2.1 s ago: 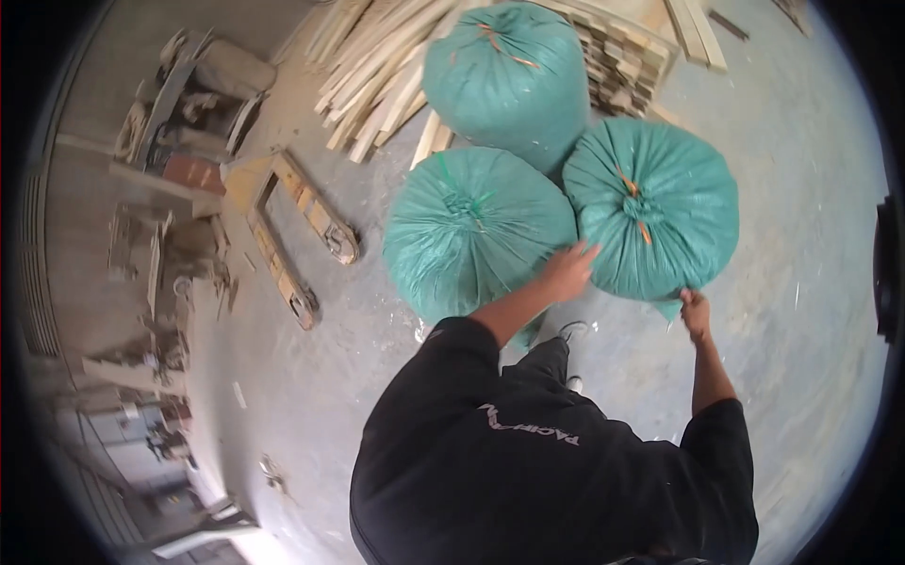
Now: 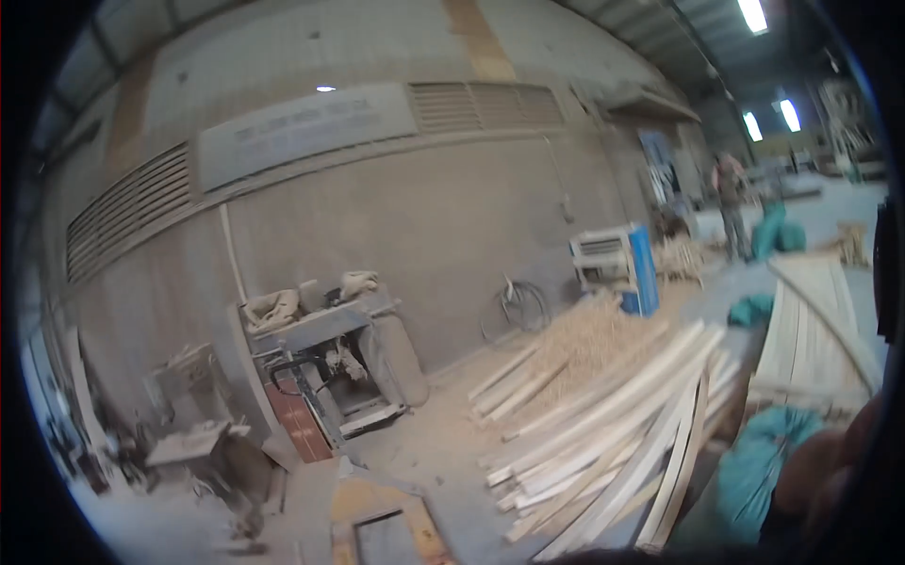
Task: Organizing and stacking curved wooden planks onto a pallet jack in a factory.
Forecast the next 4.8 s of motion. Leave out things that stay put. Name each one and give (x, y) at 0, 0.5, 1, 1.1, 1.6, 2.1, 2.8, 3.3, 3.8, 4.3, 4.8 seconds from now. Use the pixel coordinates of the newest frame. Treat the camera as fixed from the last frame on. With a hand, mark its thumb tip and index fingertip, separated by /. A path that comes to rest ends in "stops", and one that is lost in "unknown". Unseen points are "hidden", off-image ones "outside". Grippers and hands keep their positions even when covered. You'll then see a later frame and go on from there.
curved wooden plank: (502, 371) (502, 371) (502, 371) (502, 371) (502, 371) (502, 371) (502, 371) (509, 366) (481, 342) (457, 346) (441, 357)
left hand: outside outside (393, 561)/(392, 563) (396, 552)/(393, 553) (387, 495)/(383, 496) (410, 420)/(411, 422) (448, 392)/(447, 393) (481, 395)/(480, 389) (463, 357)/(468, 362) (467, 356)/(469, 360) (478, 344)/(481, 356)

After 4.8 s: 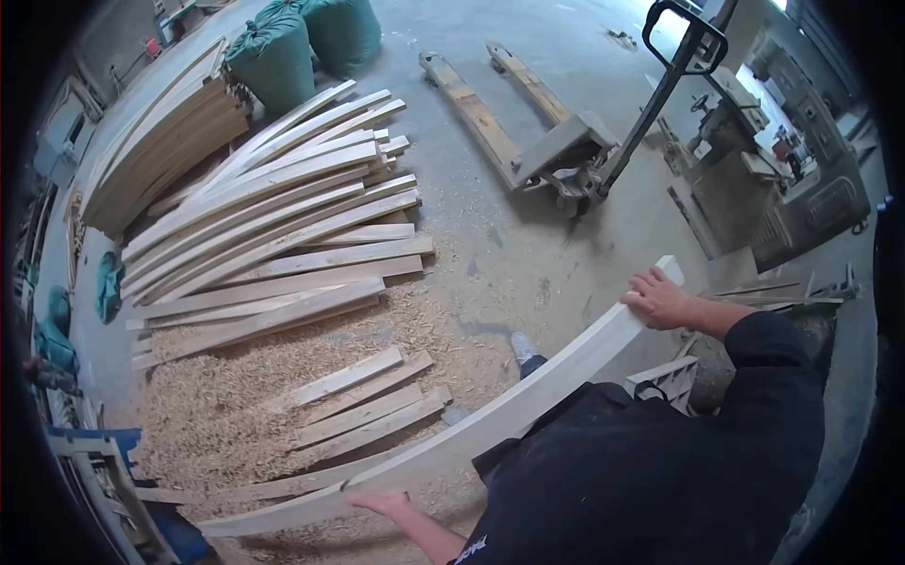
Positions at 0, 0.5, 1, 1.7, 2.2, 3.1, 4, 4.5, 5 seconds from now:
curved wooden plank: (467, 435) (316, 269) (466, 87) (498, 128) (501, 135) (478, 136) stops
curved wooden plank: hidden hidden hidden hidden hidden (289, 186) (289, 186) (338, 182) (436, 143)
left hand: (343, 500)/(353, 478) (221, 262)/(226, 236) (446, 159)/(426, 172) (411, 179)/(396, 149) (438, 144)/(434, 130) (500, 167)/(497, 163) (452, 243)/(446, 251) (460, 233)/(455, 239) (458, 235)/(455, 243)
right hand: (647, 324)/(623, 299) (532, 282)/(527, 263) (484, 40)/(463, 59) (534, 121)/(519, 145) (546, 140)/(541, 161) (512, 168)/(514, 171) (383, 171)/(371, 155) (364, 169)/(352, 155) (553, 100)/(550, 95)

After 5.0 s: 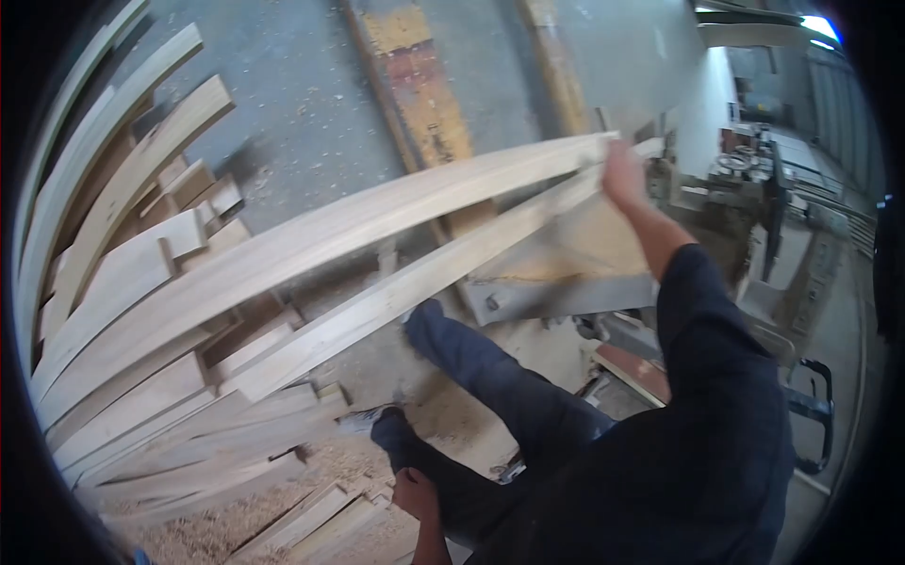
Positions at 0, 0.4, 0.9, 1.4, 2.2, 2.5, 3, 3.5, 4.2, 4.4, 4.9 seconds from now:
curved wooden plank: (325, 236) (312, 211) (337, 210) (409, 241) (379, 256) (394, 258) (361, 265) stops
curved wooden plank: (159, 427) (159, 427) (159, 427) (159, 427) (159, 427) (159, 427) (159, 427) (169, 420) (196, 414) (223, 451) (203, 465)
left hand: (414, 470)/(408, 470) (414, 468)/(410, 469) (418, 470)/(415, 470) (412, 470)/(410, 470) (425, 466)/(424, 467) (428, 464)/(426, 465) (321, 412)/(310, 405) (262, 389)/(241, 373) (292, 394)/(261, 362) (315, 435)/(289, 408) (183, 375)/(199, 372)
right hand: (614, 165)/(611, 142) (350, 231)/(327, 176) (361, 237)/(354, 183) (416, 234)/(416, 204) (459, 198)/(462, 198) (502, 191)/(503, 185) (394, 374)/(388, 358) (354, 431)/(345, 420) (344, 434)/(337, 422) (341, 438)/(332, 426) (334, 434)/(327, 422)

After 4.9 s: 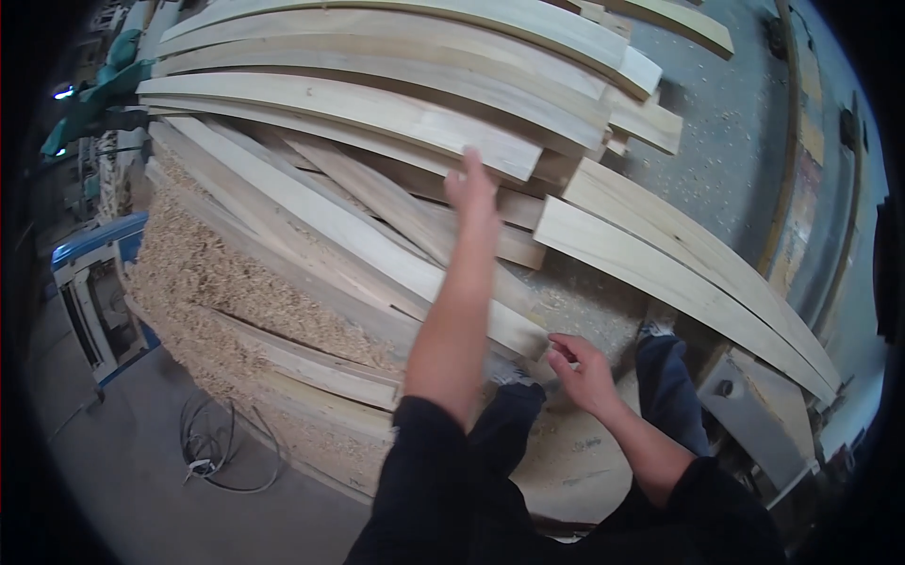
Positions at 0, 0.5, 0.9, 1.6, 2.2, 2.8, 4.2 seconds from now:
curved wooden plank: (361, 106) (357, 95) (367, 94) (350, 141) (421, 294) (684, 235) (662, 271)
curved wooden plank: (332, 129) (333, 119) (345, 117) (321, 160) (410, 350) (730, 167) (796, 293)
left hand: (468, 147)/(461, 170) (439, 133)/(442, 159) (466, 119)/(450, 144) (413, 169)/(418, 174) (633, 419)/(618, 389) (649, 315)/(633, 313) (662, 371)/(649, 352)
right hand: (551, 355)/(552, 339) (564, 345)/(565, 329) (556, 350)/(558, 333) (570, 338)/(572, 318) (384, 301)/(425, 271) (788, 304)/(786, 286) (658, 244)/(659, 224)

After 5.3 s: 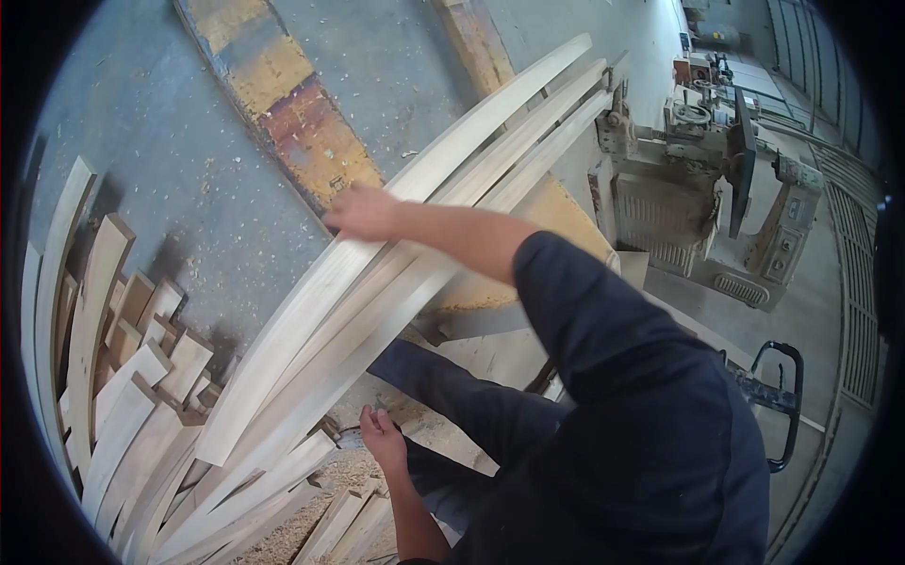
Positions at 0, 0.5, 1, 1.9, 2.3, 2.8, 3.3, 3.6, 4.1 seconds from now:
curved wooden plank: (361, 240) (365, 260) (353, 231) stops
curved wooden plank: (361, 346) (361, 346) (335, 397) (428, 332) (398, 353) (328, 404) (348, 395) (349, 389) (405, 326)
left hand: (381, 412)/(368, 406) (380, 401)/(363, 393) (360, 453)/(346, 446) (304, 450)/(283, 434) (441, 326)/(427, 302) (304, 448)/(275, 445) (327, 437)/(313, 417) (323, 430)/(312, 414) (322, 435)/(305, 419)
right hand: (342, 241)/(338, 224) (376, 219)/(394, 216) (312, 433)/(280, 423) (495, 288)/(484, 272) (536, 212)/(530, 191) (389, 356)/(352, 336) (431, 325)/(403, 311) (429, 328)/(404, 306) (442, 390)/(434, 368)

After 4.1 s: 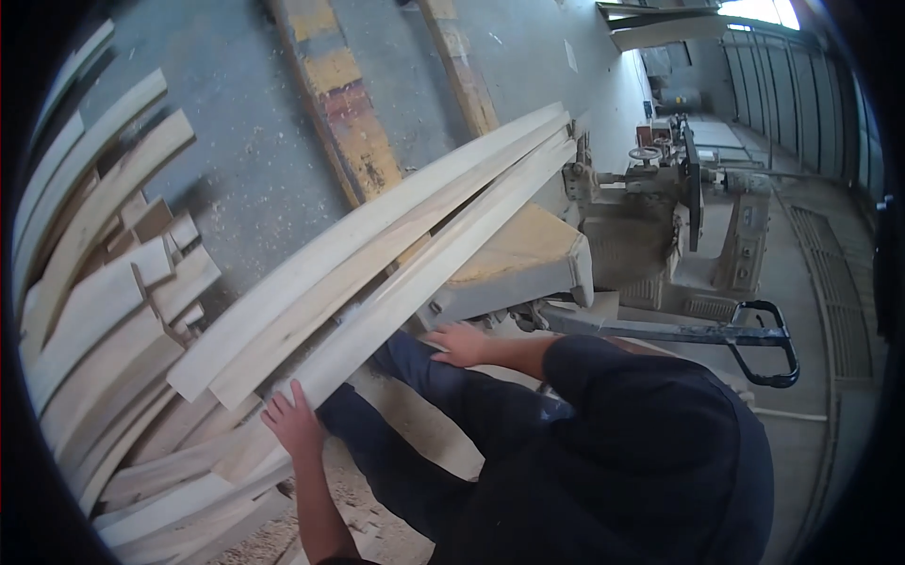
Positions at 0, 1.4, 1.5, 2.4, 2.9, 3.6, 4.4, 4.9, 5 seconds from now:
yellow pallet jack: (502, 251) (502, 251) (643, 341) (761, 332) (756, 327) (738, 342) (712, 312) (718, 303) (729, 294)
curved wooden plank: (403, 297) (367, 222) stops
left hand: (306, 408)/(291, 382) (779, 377)/(790, 356) (792, 376)/(802, 352) (787, 357)/(803, 341) (802, 327)/(816, 317) (813, 325)/(813, 313) (816, 290)/(823, 284) (813, 289)/(821, 281) (800, 274)/(799, 268)
right hand: (436, 360)/(428, 340) (767, 316)/(759, 305) (770, 299)/(763, 289) (771, 247)/(757, 238) (772, 232)/(761, 227) (771, 240)/(758, 230) (771, 216)/(757, 201) (763, 213)/(749, 201) (769, 219)/(750, 202)

